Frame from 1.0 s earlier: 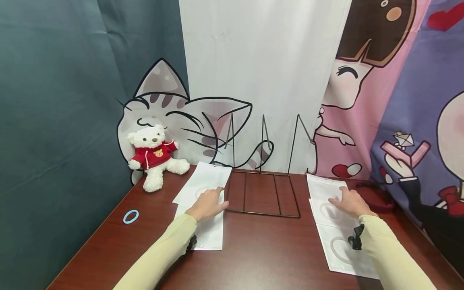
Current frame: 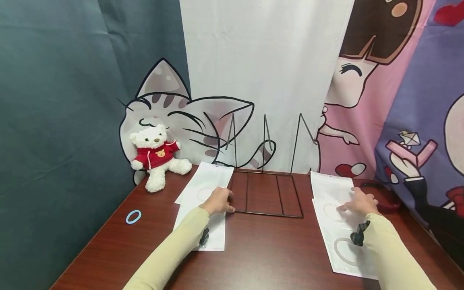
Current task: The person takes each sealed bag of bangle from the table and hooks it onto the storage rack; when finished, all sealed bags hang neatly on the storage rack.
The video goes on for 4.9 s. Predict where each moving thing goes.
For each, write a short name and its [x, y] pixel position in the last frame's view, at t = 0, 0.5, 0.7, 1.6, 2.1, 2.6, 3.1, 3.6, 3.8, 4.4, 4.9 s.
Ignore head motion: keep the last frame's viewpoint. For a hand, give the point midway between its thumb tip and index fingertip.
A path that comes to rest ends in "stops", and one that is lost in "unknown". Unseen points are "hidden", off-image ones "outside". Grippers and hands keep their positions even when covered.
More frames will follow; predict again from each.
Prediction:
white sealed bag with bangle: [337, 197] [342, 198] [343, 195] [339, 185] [330, 185] [329, 183] [325, 178] [315, 163] [312, 157] [303, 146] [299, 143]
right hand: [348, 201] [349, 193] [351, 190] [346, 181] [340, 185] [339, 179] [333, 174] [323, 160] [321, 155] [315, 148] [327, 172]

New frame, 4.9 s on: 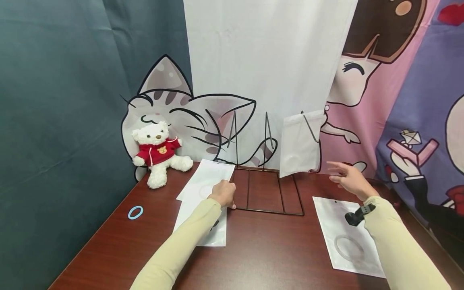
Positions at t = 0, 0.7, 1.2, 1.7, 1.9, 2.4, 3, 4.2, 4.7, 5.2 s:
white sealed bag with bangle: [347, 235] [347, 235] [347, 235] [355, 236] [353, 238] [347, 235] [328, 199] [316, 177] [312, 170] [303, 153]
right hand: [328, 170] [353, 210] [355, 212] [355, 217] [354, 214] [343, 203] [331, 167] [329, 146] [324, 139] [317, 135]

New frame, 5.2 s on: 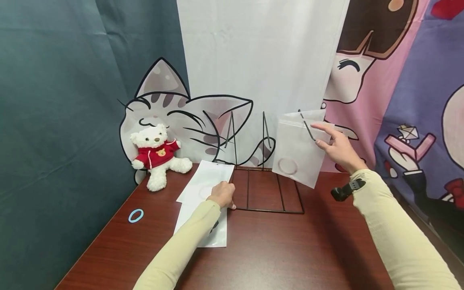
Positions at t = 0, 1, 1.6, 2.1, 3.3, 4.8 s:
white sealed bag with bangle: [206, 182] [206, 182] [206, 182] [209, 184] [214, 175] [261, 175]
left hand: [232, 205] [229, 205] [204, 185] [197, 185] [200, 177] [238, 180]
right hand: [314, 133] [313, 180] [295, 203] stops

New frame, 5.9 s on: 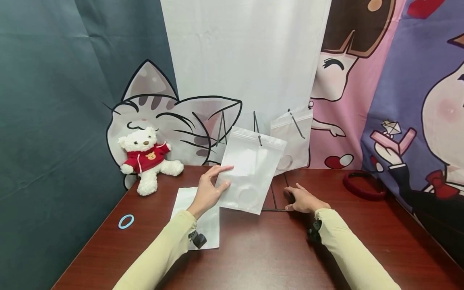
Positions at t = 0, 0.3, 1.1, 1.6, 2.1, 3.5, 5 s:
white sealed bag with bangle: [249, 170] [250, 159] [246, 146] [255, 146] stops
white sealed bag with bangle: [204, 220] [204, 220] [204, 220] [204, 220] [204, 220] [195, 219] [218, 185]
left hand: [231, 176] [233, 166] [235, 153] [230, 175] [194, 189] [183, 196] [201, 162]

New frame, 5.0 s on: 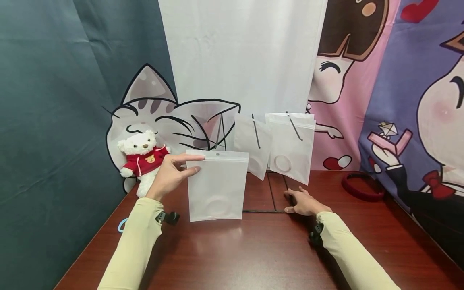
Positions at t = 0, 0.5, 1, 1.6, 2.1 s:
white sealed bag with bangle: [217, 186] [216, 181] [221, 169] [225, 151] [218, 150]
left hand: [200, 164] [199, 156] [203, 147] [207, 138] [203, 159]

